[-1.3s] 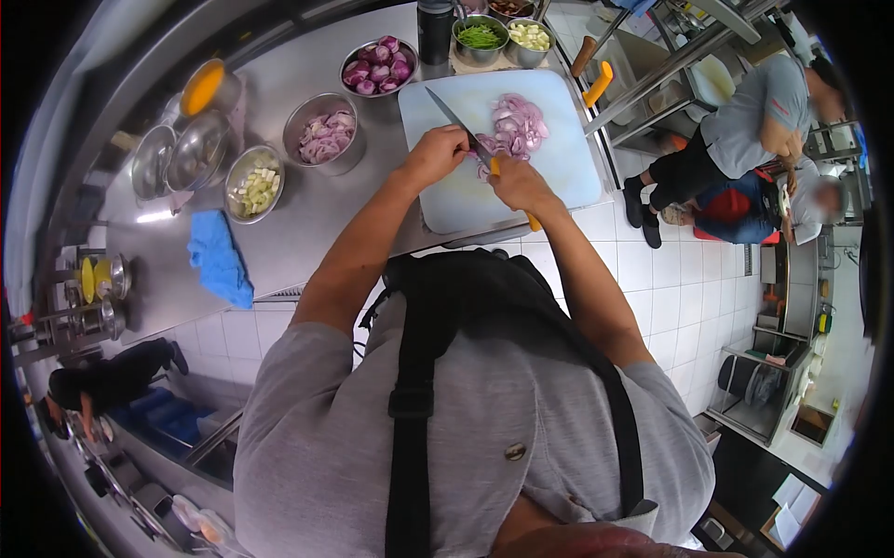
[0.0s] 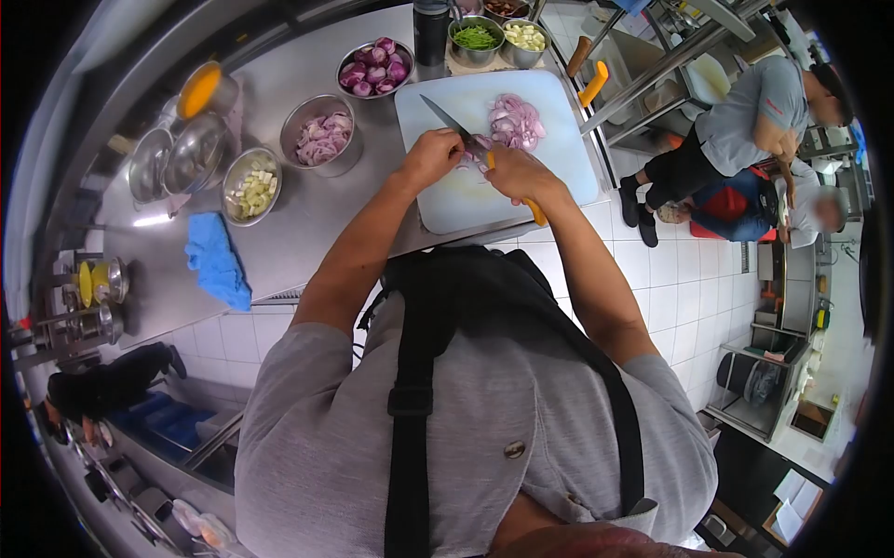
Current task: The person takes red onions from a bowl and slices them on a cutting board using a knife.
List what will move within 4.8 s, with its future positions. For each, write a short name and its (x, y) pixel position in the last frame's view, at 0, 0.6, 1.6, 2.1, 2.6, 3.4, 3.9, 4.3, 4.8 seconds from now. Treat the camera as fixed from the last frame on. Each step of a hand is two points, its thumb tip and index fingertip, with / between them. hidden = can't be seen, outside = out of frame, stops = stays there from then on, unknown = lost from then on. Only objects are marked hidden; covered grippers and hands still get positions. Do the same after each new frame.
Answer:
knife with orange handle: (476, 151) (476, 151) (472, 152) (490, 139) (488, 162) (521, 147) (588, 176) (557, 156) (505, 187)
left hand: (459, 153)/(459, 149) (459, 155)/(459, 150) (456, 155)/(458, 150) (445, 144)/(449, 138) (436, 123)/(436, 116) (532, 187)/(537, 144) (491, 133)/(487, 108) (494, 129)/(502, 114) (372, 64)/(367, 49)
right hand: (489, 172)/(498, 169) (493, 174)/(495, 165) (481, 175)/(490, 170) (493, 167)/(506, 159) (501, 187)/(515, 179) (547, 191)/(558, 173) (610, 216)/(611, 195) (571, 185)/(566, 180) (527, 216)/(528, 203)

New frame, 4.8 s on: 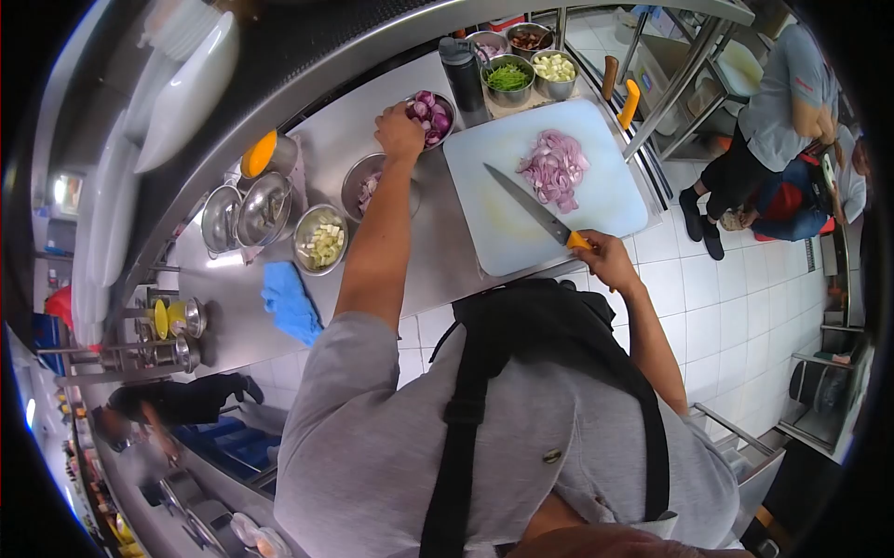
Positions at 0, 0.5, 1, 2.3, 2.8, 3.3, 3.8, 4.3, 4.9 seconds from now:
knife with orange handle: (553, 226) (571, 221) (547, 212) (531, 195) stops
peeled red onion: (413, 116) (455, 126) (512, 197) (523, 196) stops
left hand: (414, 119)/(407, 106) (470, 135)/(458, 119) (506, 203)/(504, 192) (515, 201)/(514, 195) stops
right hand: (577, 252)/(577, 239) (586, 249)/(591, 238) (560, 239)/(569, 224) (541, 220)/(549, 207) (534, 217)/(544, 207) (533, 217)/(542, 208) (534, 215)/(544, 204) (534, 217)/(542, 207) (534, 218)/(543, 211)

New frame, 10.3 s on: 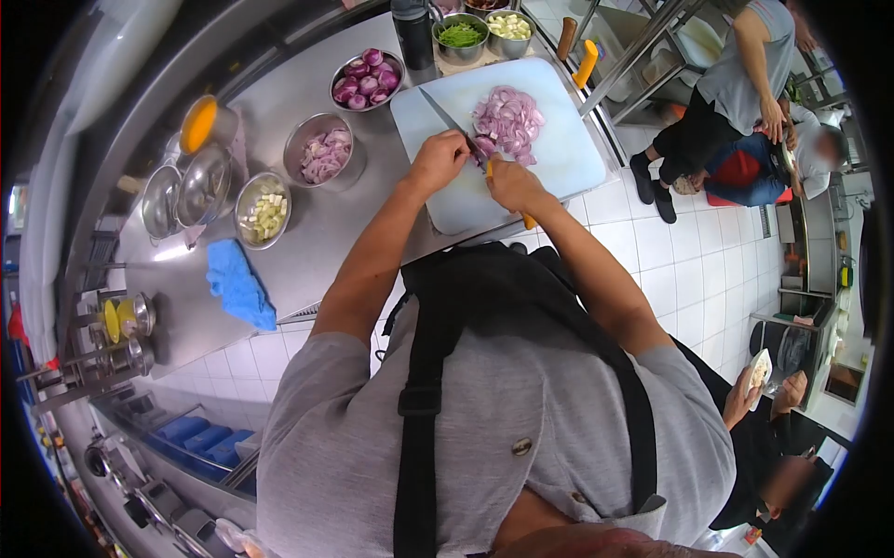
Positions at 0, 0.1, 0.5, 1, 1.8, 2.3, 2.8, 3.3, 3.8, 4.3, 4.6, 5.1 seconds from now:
knife with orange handle: (478, 153) (481, 153) (487, 159) (473, 154) (471, 157) (472, 156) (505, 136) (502, 146) (485, 152) stops
red onion half: hidden hidden hidden hidden (491, 133) (496, 137) (451, 148) (465, 153) (472, 156) stops
left hand: (464, 152)/(464, 150) (463, 155)/(463, 152) (465, 156)/(463, 152) (464, 153)/(464, 149) (491, 145)/(484, 132) (499, 156)/(491, 142) (456, 149)/(464, 138) (462, 157)/(471, 139) (468, 155)/(472, 148) stops
right hand: (493, 175)/(498, 166) (496, 174)/(501, 169) (502, 180)/(509, 176) (487, 170)/(494, 160) (476, 183)/(485, 172) (479, 184)/(484, 176) (507, 161)/(510, 163) (514, 169)/(520, 161) (495, 173)/(501, 164) stops

